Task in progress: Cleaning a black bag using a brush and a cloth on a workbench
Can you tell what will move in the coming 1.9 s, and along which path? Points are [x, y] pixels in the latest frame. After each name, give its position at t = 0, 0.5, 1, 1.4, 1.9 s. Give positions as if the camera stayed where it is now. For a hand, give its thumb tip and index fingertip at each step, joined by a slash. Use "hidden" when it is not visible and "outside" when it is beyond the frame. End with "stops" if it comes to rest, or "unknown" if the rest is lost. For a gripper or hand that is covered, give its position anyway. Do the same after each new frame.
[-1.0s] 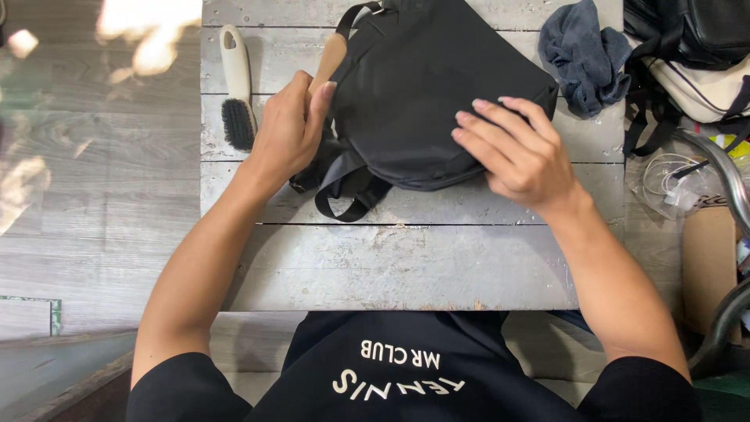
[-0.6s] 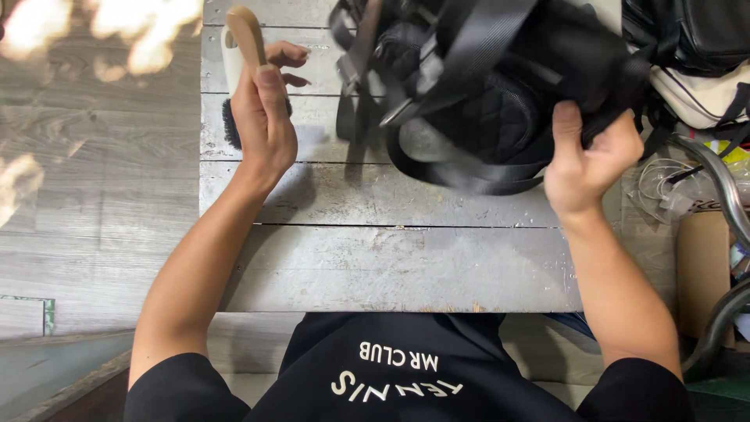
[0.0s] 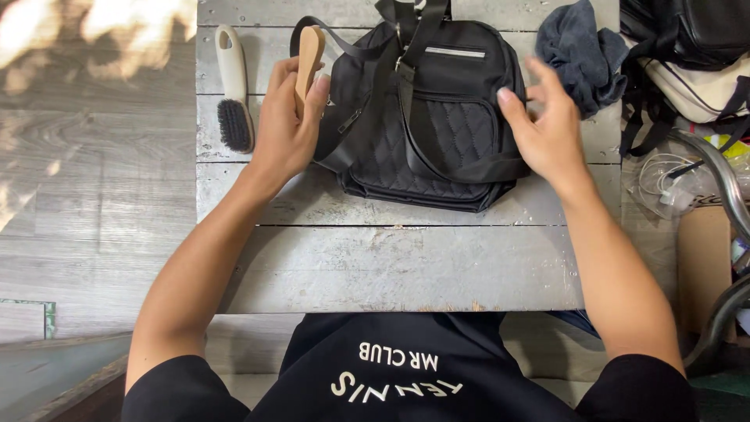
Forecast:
wooden-handled brush: [308, 68] [350, 127] [276, 53] [323, 121] [406, 206]
left hand: [323, 81]/[323, 102] [368, 143]/[333, 147] [268, 74]/[255, 81] [317, 101]/[298, 124] [387, 196]/[385, 200]
right hand: [503, 94]/[526, 58] [460, 144]/[448, 131] [579, 125]/[577, 110] [530, 103]/[548, 86] [416, 209]/[415, 188]

